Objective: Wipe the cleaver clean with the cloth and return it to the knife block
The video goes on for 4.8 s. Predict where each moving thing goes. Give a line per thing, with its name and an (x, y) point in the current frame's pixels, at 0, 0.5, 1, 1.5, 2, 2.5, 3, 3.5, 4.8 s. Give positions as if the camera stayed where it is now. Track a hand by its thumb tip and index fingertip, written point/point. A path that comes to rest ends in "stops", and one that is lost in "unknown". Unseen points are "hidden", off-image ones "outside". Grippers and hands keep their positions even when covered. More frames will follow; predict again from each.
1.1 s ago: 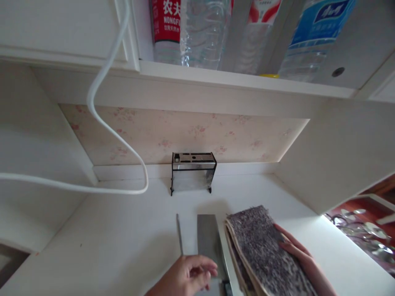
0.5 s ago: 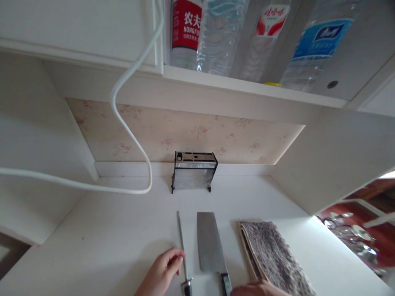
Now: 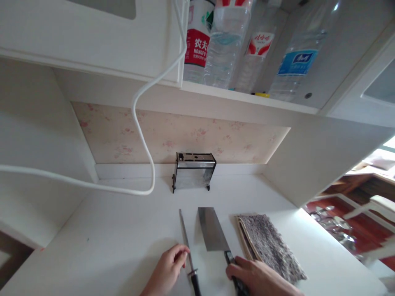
steel cleaver: (217, 238) (242, 163) (230, 151) (219, 145) (218, 148) (213, 155) (216, 158) (218, 161) (218, 163)
left hand: (189, 250)/(191, 254) (187, 249)/(189, 252) (185, 246)/(186, 251) (185, 246)/(187, 250) (186, 246)/(187, 251) (187, 245)/(188, 250) (189, 251)/(192, 256) (209, 295)/(208, 292) unknown
right hand: (240, 284)/(232, 281) (262, 175)/(257, 167) (243, 150)/(244, 147) (233, 133)/(235, 137) (232, 135)/(233, 138) (208, 155)/(211, 158) (212, 161)/(214, 162) (212, 164)/(216, 167) (207, 249)/(204, 253)

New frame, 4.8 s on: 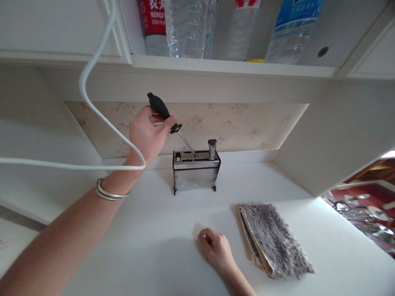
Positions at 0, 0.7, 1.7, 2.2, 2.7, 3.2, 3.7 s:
black-handled honing steel: hidden (196, 137) (197, 148) stops
metal knife block: (196, 171) (196, 171) (196, 171) (196, 171) (226, 166) (242, 161) (239, 164)
right hand: (202, 237)/(199, 240) (201, 236)/(199, 241) (202, 237)/(199, 241) (202, 237)/(199, 242) (200, 237)/(198, 242) (201, 238)/(199, 243) (253, 233)/(251, 220)

